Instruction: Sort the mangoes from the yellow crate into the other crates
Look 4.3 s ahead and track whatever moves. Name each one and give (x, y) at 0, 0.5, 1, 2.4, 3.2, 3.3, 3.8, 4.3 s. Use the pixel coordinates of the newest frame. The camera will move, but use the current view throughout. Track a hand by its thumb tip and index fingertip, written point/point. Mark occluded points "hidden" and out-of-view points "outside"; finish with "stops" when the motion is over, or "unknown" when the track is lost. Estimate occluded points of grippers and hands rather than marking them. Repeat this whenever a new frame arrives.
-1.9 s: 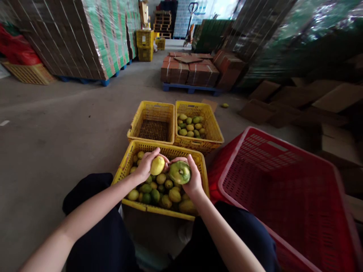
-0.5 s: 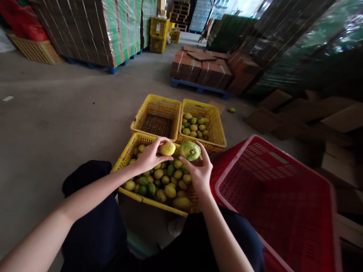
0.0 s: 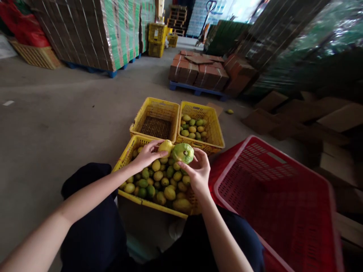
small yellow mango: (166, 147) (163, 147) (165, 148) (161, 124) (147, 122) stops
large green mango: (183, 153) (181, 153) (180, 156) (196, 166) (169, 180) (185, 152) hidden hidden
left hand: (168, 153)/(166, 143) (166, 149)/(166, 142) (165, 150)/(165, 142) (155, 137)/(161, 139) (155, 165)/(154, 162) (154, 165)/(153, 161) (151, 164)/(150, 160) (149, 172)/(149, 168)
right hand: (178, 162)/(192, 149) (186, 155)/(183, 150) (179, 163)/(185, 147) (203, 158)/(199, 159) (174, 164)/(171, 165) (191, 147)/(187, 147) (192, 157)/(190, 152) (198, 154)/(198, 149)

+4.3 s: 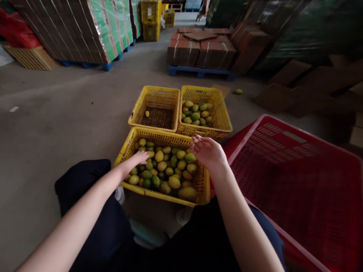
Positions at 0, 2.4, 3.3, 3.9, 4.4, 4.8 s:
small yellow-green mango: hidden hidden (161, 136) (159, 141) (159, 140) (161, 144)
large yellow-green mango: hidden (187, 142) (177, 140) (175, 144) (175, 144) (178, 148)
right hand: (200, 140)/(199, 134) (195, 134)/(191, 134) (171, 144)/(182, 131) (175, 151)/(177, 135) (175, 150)/(178, 135) (182, 136)/(174, 143)

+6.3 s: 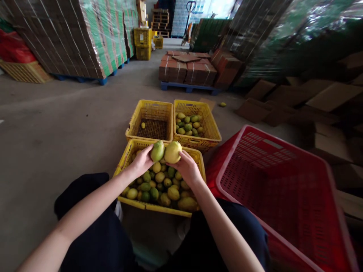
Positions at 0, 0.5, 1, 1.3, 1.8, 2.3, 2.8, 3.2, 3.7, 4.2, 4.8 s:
small yellow-green mango: (158, 151) (155, 157) (152, 157) (152, 158) (153, 157) (157, 157) (158, 155) (160, 152) (159, 150) (151, 156) (154, 166)
large yellow-green mango: (173, 152) (175, 161) (177, 164) (175, 165) (174, 162) (174, 162) (175, 159) (178, 158) (178, 155) (180, 162) (179, 171)
left hand: (157, 144)/(160, 143) (154, 148)/(163, 149) (154, 148)/(158, 149) (153, 147)/(157, 149) (151, 151)/(157, 153) (161, 151)/(161, 153) (164, 160)/(166, 150) (167, 162)/(165, 146) (154, 146)/(160, 144) (150, 146)/(156, 148) (159, 150)/(164, 165)
right hand: (178, 152)/(175, 151) (178, 152)/(175, 152) (178, 152)/(175, 155) (177, 155)/(174, 156) (174, 152)/(173, 157) (174, 154)/(175, 154) (170, 163)/(175, 151) (171, 163)/(181, 149) (182, 152)/(181, 148) (184, 151)/(178, 153) (181, 156)/(173, 161)

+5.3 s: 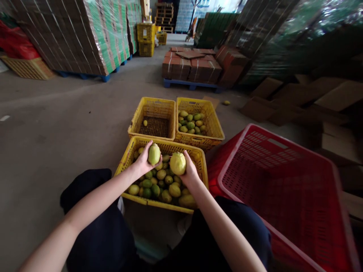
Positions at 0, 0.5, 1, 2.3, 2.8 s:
small yellow-green mango: (154, 154) (153, 153) (153, 158) (159, 152) (161, 147)
large yellow-green mango: (178, 163) (181, 161) (178, 167) (176, 158) (180, 152)
left hand: (152, 142)/(157, 147) (152, 144)/(157, 146) (154, 145)/(163, 147) (159, 145)/(162, 146) (167, 154)/(164, 141)
right hand: (182, 149)/(178, 153) (185, 151)/(181, 152) (179, 151)/(173, 155) (178, 152)/(177, 151) (173, 156)/(183, 145)

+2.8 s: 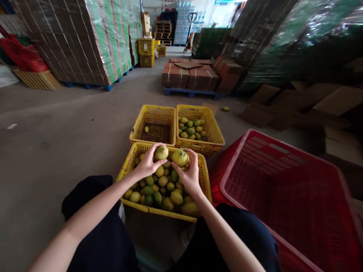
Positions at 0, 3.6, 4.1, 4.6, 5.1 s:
small yellow-green mango: (162, 153) (165, 136) stops
oval yellow mango: hidden (144, 184) (140, 195) hidden hidden
large yellow mango: hidden (175, 197) (179, 177) (219, 173) (208, 164)
left hand: (167, 159)/(165, 146) (148, 182)/(147, 182) (153, 178)/(152, 177) unknown
right hand: (174, 162)/(183, 150) (172, 204)/(172, 193) (174, 176)/(176, 172) (220, 163)/(213, 164) (211, 156)/(206, 158)

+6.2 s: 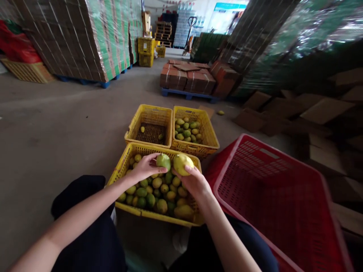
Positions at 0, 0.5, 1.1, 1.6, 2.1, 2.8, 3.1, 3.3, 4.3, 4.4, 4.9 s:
large yellow mango: (183, 165) (171, 158) (174, 162) (174, 162) (173, 163) (172, 164) (168, 169) (170, 167) (172, 175) (172, 175) (173, 167)
small green mango: (163, 162) (154, 157) (156, 158) (157, 158) (157, 160) (157, 156) (155, 165) (153, 163) (152, 172) (151, 171) (149, 161)
left hand: (168, 171)/(165, 159) (161, 167)/(156, 149) (160, 166)/(160, 150) (157, 163)/(161, 148) (155, 162)/(162, 150) (159, 162)/(156, 150) (152, 159)/(153, 162) (154, 154)/(157, 157) (159, 159)/(160, 170) (158, 158)/(159, 169) (148, 152)/(151, 155)
right hand: (184, 163)/(178, 157) (165, 167)/(177, 151) (167, 169)/(183, 158) (167, 169)/(182, 159) (170, 169)/(173, 157) (165, 167)/(176, 155) (169, 157)/(167, 161) (171, 156)/(168, 160) (174, 159)/(169, 165) (174, 159)/(169, 165) (175, 157)/(173, 160)

